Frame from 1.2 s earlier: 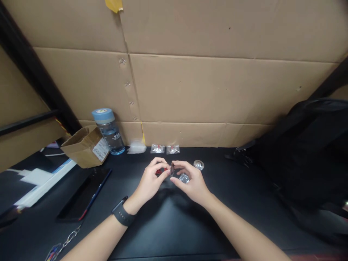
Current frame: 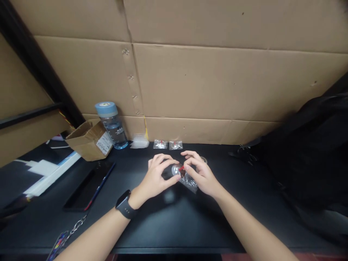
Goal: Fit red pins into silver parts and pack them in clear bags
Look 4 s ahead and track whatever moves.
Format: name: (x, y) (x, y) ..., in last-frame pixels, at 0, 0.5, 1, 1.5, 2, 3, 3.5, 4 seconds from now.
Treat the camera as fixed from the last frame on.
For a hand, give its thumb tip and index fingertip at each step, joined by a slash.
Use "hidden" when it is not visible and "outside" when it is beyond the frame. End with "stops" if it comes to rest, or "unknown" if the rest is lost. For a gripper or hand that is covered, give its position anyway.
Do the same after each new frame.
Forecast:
round silver disc: (176, 171) (194, 177) (199, 187) (199, 187) (199, 187) hidden hidden hidden
small red pin: (182, 169) (198, 176) (200, 185) (200, 185) (200, 185) hidden hidden hidden
round silver disc: (204, 160) (204, 160) (203, 162) (206, 160) (205, 158) (174, 167) (176, 168) (172, 175)
small red pin: hidden (160, 165) (162, 167) (164, 160) (165, 160) (170, 167) (174, 171) (178, 173)
left hand: (179, 176)/(179, 165) (158, 166)/(158, 164) (162, 167)/(162, 168) (162, 161)/(163, 161) (164, 159)/(164, 161) (171, 166)/(173, 167) (173, 169)/(174, 169) (175, 173)/(177, 169)
right hand: (185, 166)/(184, 171) (200, 174)/(202, 178) (202, 166)/(199, 159) (203, 165)/(200, 159) (201, 162)/(200, 156) (173, 177)/(176, 164) (177, 174)/(178, 171) (181, 172)/(179, 172)

